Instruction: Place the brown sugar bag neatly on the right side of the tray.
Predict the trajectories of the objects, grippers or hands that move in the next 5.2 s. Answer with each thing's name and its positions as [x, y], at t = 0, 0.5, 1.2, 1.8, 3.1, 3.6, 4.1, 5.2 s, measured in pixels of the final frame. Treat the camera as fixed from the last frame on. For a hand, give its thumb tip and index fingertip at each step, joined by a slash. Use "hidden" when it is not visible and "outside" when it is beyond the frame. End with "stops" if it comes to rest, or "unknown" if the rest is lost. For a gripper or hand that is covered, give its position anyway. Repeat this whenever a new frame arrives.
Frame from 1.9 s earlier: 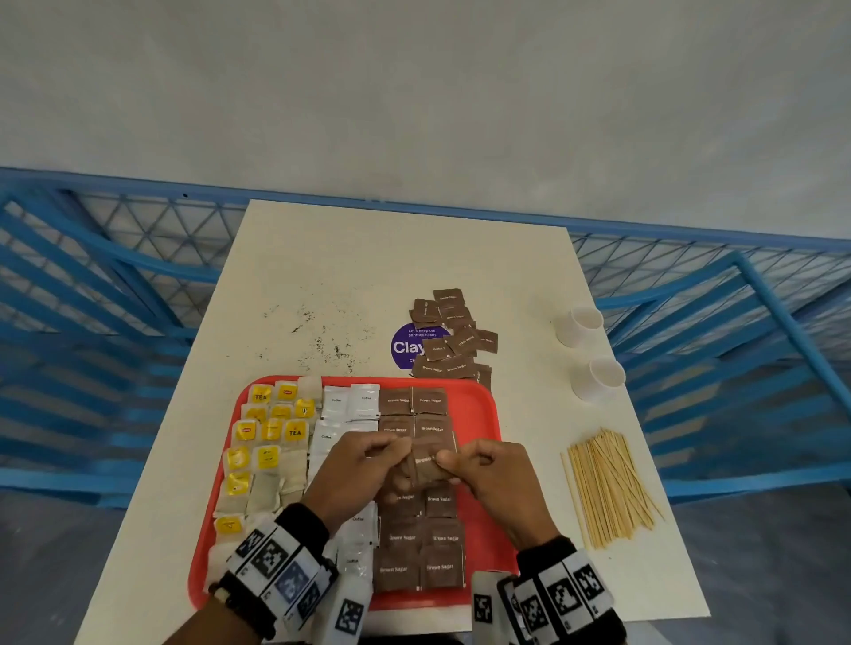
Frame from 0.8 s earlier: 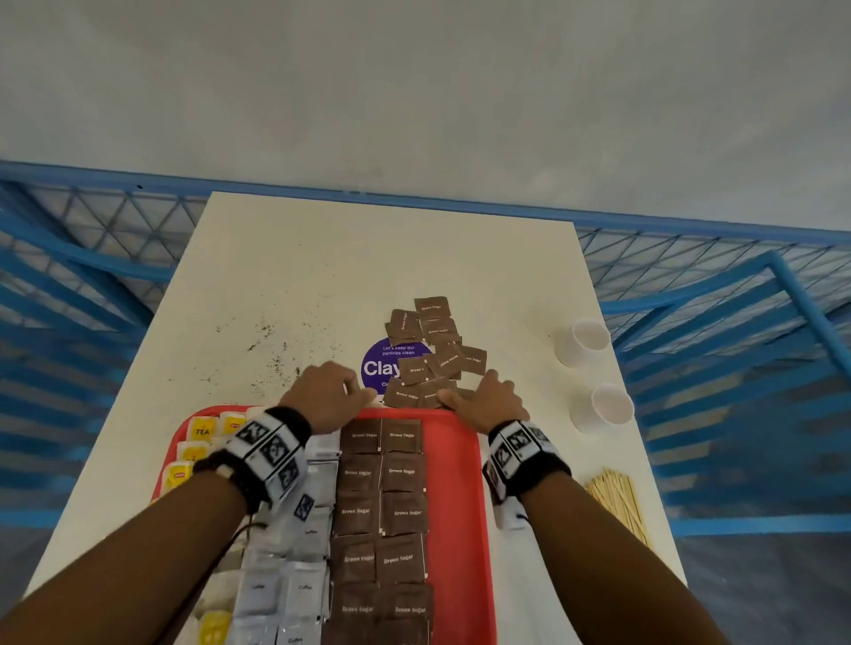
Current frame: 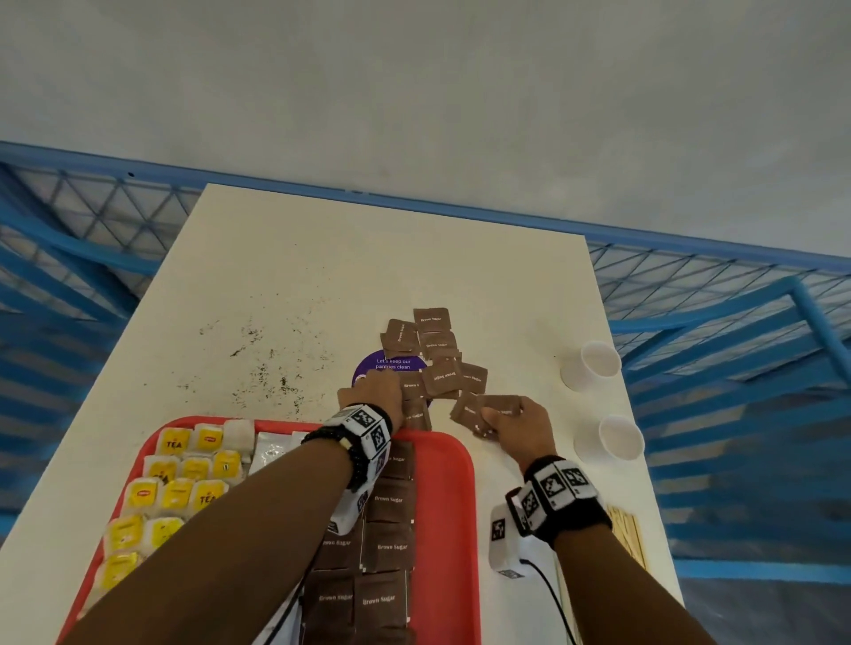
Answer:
stack of brown sugar packets: [481, 411] [435, 373] [468, 379] [322, 497] [232, 583] [208, 639] outside outside
brown sugar packet: hidden hidden hidden hidden [309, 587] outside outside outside
left hand: [402, 407]/[388, 386] [403, 400]/[391, 383] [444, 387]/[424, 376] [302, 493]/[353, 476] [307, 571]/[301, 590] outside outside outside/[289, 625]
right hand: [479, 412]/[486, 408] [426, 387]/[435, 375] [466, 388]/[476, 380] [308, 531]/[320, 488] [350, 551]/[359, 561] [353, 639]/outside [342, 625]/outside outside

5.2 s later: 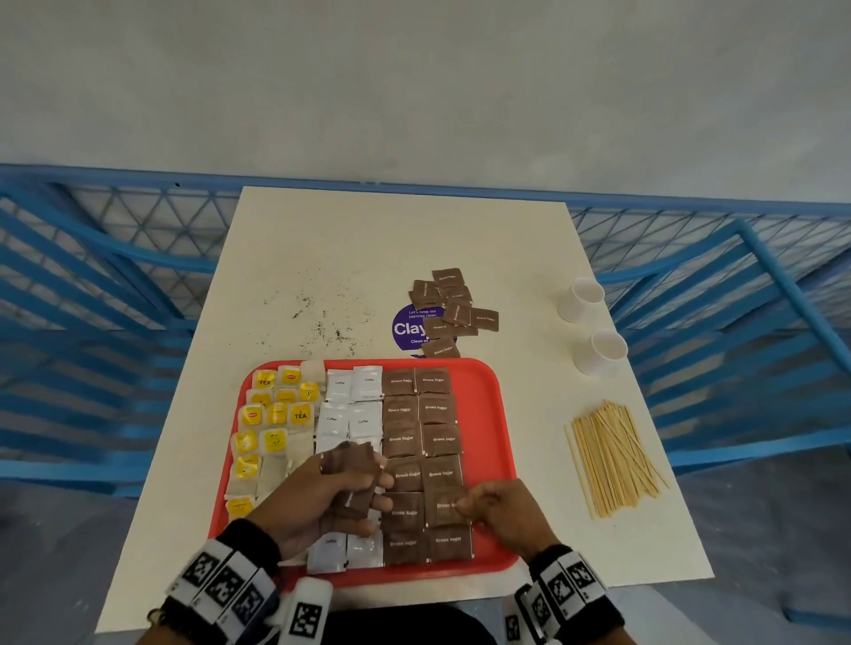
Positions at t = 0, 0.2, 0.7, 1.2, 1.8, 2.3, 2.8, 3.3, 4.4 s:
stack of brown sugar packets: [350, 477] [351, 479] [356, 457] [358, 455] [309, 486] [341, 492] [363, 455] [388, 459] [372, 452]
brown sugar packet: hidden hidden [395, 472] [407, 483] [410, 505] [405, 512] stops
brown sugar packet: hidden hidden hidden hidden hidden hidden [405, 481] [439, 446] hidden
left hand: [376, 478]/[388, 467] [369, 504]/[389, 471] [392, 466]/[393, 459] [396, 472]/[392, 468] [336, 493]/[342, 496] [364, 500]/[373, 492] [407, 451]/[405, 468] [432, 460]/[428, 473] [369, 412]/[401, 424]
right hand: [458, 505]/[467, 516] [458, 505]/[475, 515] [404, 455]/[409, 467] [410, 465]/[412, 476] [428, 530]/[415, 533] [391, 486]/[397, 493] [420, 456]/[424, 470] [453, 429]/[452, 440] [377, 474]/[389, 476]

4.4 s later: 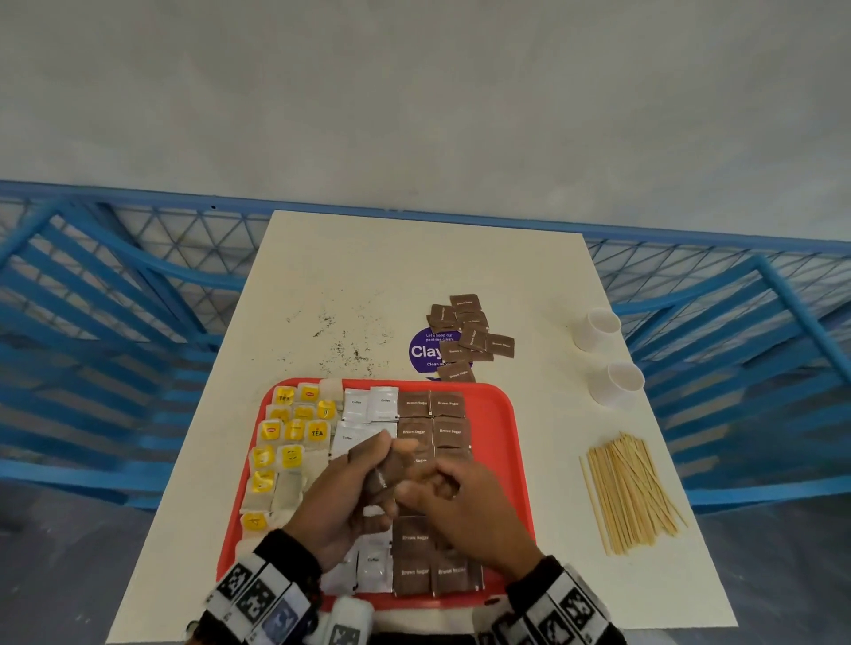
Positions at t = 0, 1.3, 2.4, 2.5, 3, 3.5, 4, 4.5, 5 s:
stack of brown sugar packets: [459, 317] [459, 317] [459, 317] [459, 317] [466, 320] [456, 329] [427, 324] [403, 317] [389, 437]
left hand: [389, 431]/[419, 445] [369, 455]/[368, 463] [438, 321]/[424, 334] [437, 323]/[425, 333] [462, 323]/[445, 307] [450, 335]/[431, 327] [437, 319]/[423, 320] [414, 313]/[416, 301] [394, 384]/[420, 410]
right hand: [395, 493]/[407, 496] [430, 409]/[440, 424] [512, 347]/[524, 357] [498, 336]/[517, 346] [482, 332]/[484, 339] [452, 345]/[466, 334] [452, 308]/[463, 302] [460, 310]/[469, 309] [444, 432]/[437, 426]

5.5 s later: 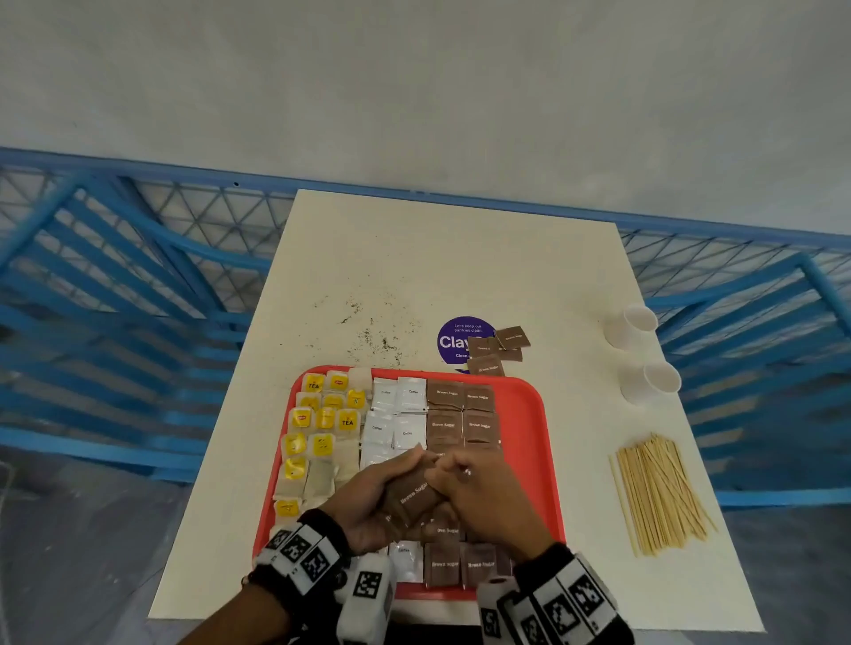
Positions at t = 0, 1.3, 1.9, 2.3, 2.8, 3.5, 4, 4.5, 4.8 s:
stack of brown sugar packets: [412, 497] [413, 462] [434, 461] [452, 481] [426, 497] [402, 476] [372, 479] [439, 491] [446, 474]
brown sugar packet: hidden hidden hidden hidden [462, 479] [459, 447] [448, 420] stops
left hand: [424, 450]/[451, 466] [428, 435]/[425, 453] [422, 396]/[464, 434] [451, 434]/[483, 445] [462, 453]/[459, 463] [425, 434]/[423, 452] [381, 441]/[402, 452] [460, 446]/[473, 459] [465, 457]/[463, 457]
right hand: [429, 474]/[437, 491] [495, 398]/[497, 410] [457, 453]/[463, 440] [466, 485]/[457, 463] [477, 452]/[482, 465] [475, 442]/[472, 452] [477, 415]/[479, 428] [446, 488]/[467, 480] [467, 477]/[482, 481]

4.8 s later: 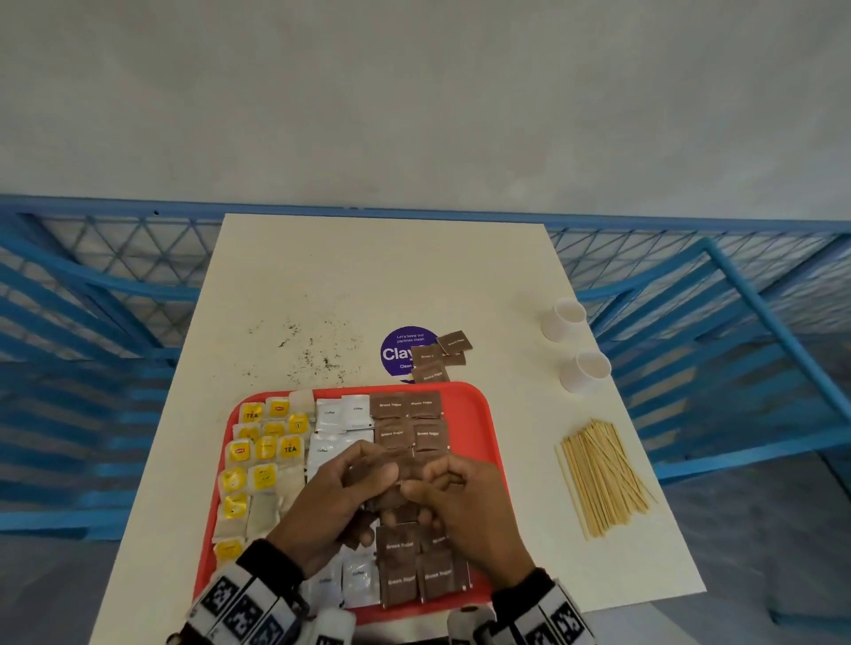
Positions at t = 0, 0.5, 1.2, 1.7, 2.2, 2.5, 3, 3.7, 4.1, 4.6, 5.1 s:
stack of brown sugar packets: [376, 489] [359, 508] [365, 511] [334, 533] [327, 517] [353, 497] [352, 521] [349, 540] [344, 532] [311, 532] [288, 546]
brown sugar packet: hidden [396, 493] [411, 484] [430, 438] stops
brown sugar packet: hidden hidden hidden hidden hidden hidden [408, 495] [402, 506] [388, 509] [370, 502] [393, 467]
left hand: [398, 469]/[400, 468] [394, 475]/[388, 489] [401, 468]/[400, 480] [371, 507]/[364, 511] [350, 512]/[352, 496] [369, 505]/[372, 467] [397, 504]/[378, 519] [383, 514]/[368, 532] [362, 491]/[362, 530] [331, 482]/[339, 514] [294, 503]/[314, 507]
right hand: [405, 488]/[420, 490] [405, 475]/[407, 484] [405, 497]/[410, 496] [441, 436]/[441, 445] [423, 428]/[451, 429] [400, 445]/[413, 458] [418, 476]/[419, 479] [412, 511]/[412, 503] [399, 499]/[403, 510] [379, 496]/[382, 506] [398, 457]/[424, 471]

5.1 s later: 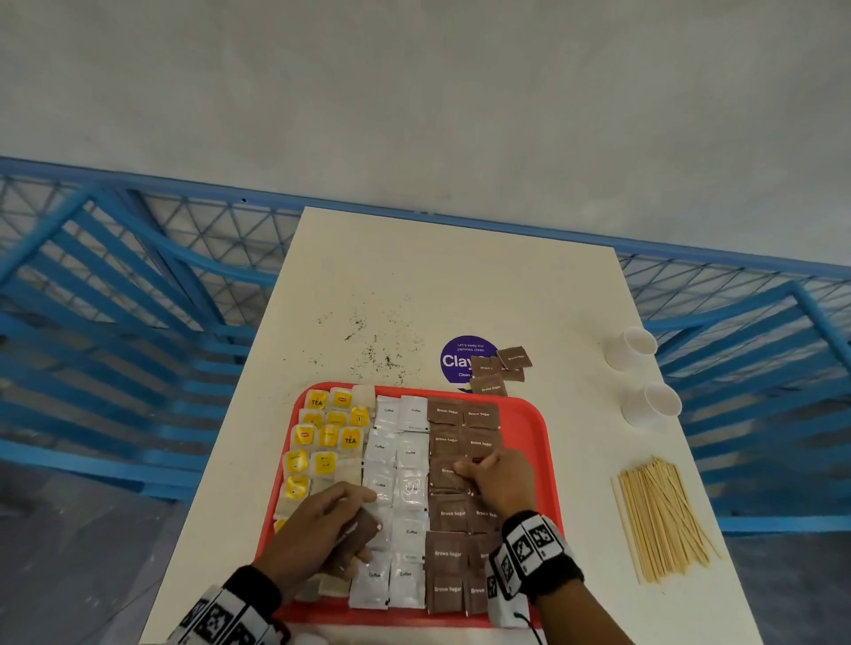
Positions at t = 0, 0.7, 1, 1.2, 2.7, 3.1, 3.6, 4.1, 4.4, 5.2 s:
stack of brown sugar packets: [352, 535] [436, 526] hidden hidden hidden hidden hidden hidden hidden hidden
brown sugar packet: hidden [456, 511] [462, 516] [468, 515] [485, 479] stops
small bunch of brown sugar packets: [496, 370] [496, 370] [496, 370] [496, 370] [496, 370] [500, 364] [499, 370] [494, 371] [492, 370] [514, 358]
left hand: [361, 494]/[378, 501] [460, 495]/[452, 513] [462, 484]/[458, 516] [462, 492]/[452, 515] [476, 363]/[456, 375] [471, 351]/[468, 351] [484, 376]/[473, 350] [469, 359]/[457, 353] [472, 351]/[463, 354] [486, 350]/[481, 353]
right hand: [454, 464]/[482, 483] [473, 509]/[487, 522] [483, 487]/[478, 496] [489, 484]/[496, 509] [489, 385]/[508, 380] [500, 381]/[517, 386] [505, 380]/[513, 361] [497, 386]/[509, 365] [500, 385]/[508, 372] [523, 360]/[520, 362]

